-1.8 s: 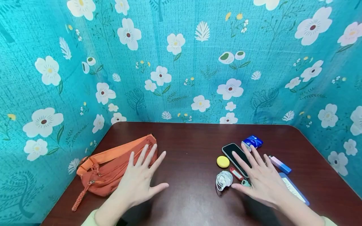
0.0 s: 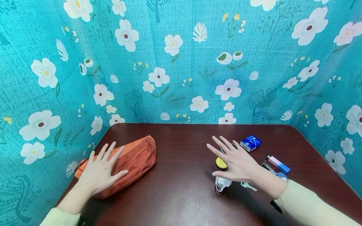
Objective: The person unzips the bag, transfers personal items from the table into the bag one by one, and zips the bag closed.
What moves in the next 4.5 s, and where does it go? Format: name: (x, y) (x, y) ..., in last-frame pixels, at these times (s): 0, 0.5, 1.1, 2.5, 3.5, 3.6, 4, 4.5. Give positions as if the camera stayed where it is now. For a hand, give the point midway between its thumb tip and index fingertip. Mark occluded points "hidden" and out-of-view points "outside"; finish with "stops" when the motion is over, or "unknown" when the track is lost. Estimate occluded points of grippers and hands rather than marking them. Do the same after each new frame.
left hand: (128, 159) (115, 158) (111, 160) (110, 168) (112, 169) stops
right hand: (213, 160) (204, 158) (197, 158) (192, 165) (187, 163) (187, 163) (183, 163) (179, 161)

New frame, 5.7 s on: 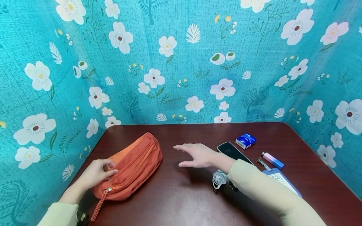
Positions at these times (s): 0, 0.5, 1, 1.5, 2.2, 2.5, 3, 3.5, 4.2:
orange zippered waist bag: (130, 168) (139, 167) (150, 163) (162, 161) (175, 160) (181, 160) (189, 163) (188, 164) (186, 164)
left hand: (120, 171) (131, 169) (142, 166) (156, 163) (170, 162) (177, 163) (184, 166) (173, 174) (171, 178)
right hand: (179, 156) (186, 156) (197, 155) (210, 156) (223, 158) (226, 159) (226, 159) (216, 158) (204, 158)

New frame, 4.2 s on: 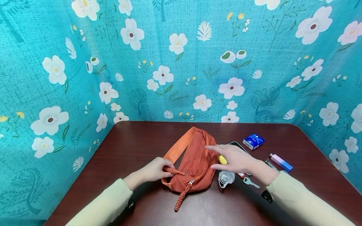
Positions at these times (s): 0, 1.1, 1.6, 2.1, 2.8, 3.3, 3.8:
left hand: (177, 175) (183, 157) (186, 158) (186, 157) (185, 153) stops
right hand: (211, 157) (210, 154) (204, 154) (196, 169) (194, 174) (193, 165) (187, 158)

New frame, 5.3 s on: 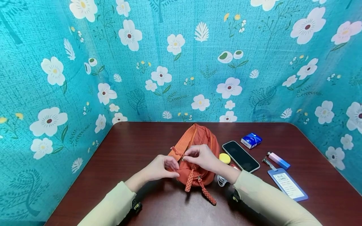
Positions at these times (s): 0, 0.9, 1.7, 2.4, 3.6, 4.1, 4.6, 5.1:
left hand: (182, 173) (182, 174) (181, 176) (180, 184) (181, 166) (190, 156) stops
right hand: (187, 158) (188, 155) (192, 147) (199, 132) (203, 125) (203, 125) (202, 125) (201, 126)

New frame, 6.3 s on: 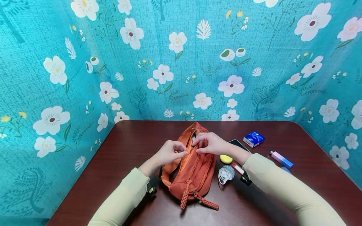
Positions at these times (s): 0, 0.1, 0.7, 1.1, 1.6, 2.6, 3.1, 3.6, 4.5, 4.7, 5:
left hand: (190, 153) (190, 153) (191, 155) (188, 155) (174, 150) (182, 148) stops
right hand: (197, 149) (198, 150) (199, 152) (200, 153) (209, 152) (211, 153) (216, 150) (228, 149) (230, 154) (230, 155) (229, 157)

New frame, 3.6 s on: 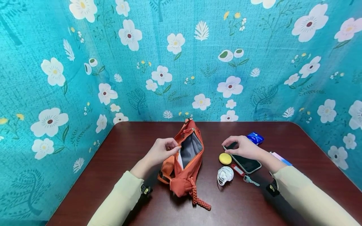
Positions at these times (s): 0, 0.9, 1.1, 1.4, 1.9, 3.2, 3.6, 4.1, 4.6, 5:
small round yellow tin: (225, 159) (225, 159) (225, 159) (225, 158) (225, 158) (204, 139) (194, 145) (190, 150) (191, 153) (189, 158)
right hand: (227, 149) (229, 154) (229, 156) (228, 158) (228, 159) (206, 140) (196, 145) (192, 151) (193, 155) (193, 152)

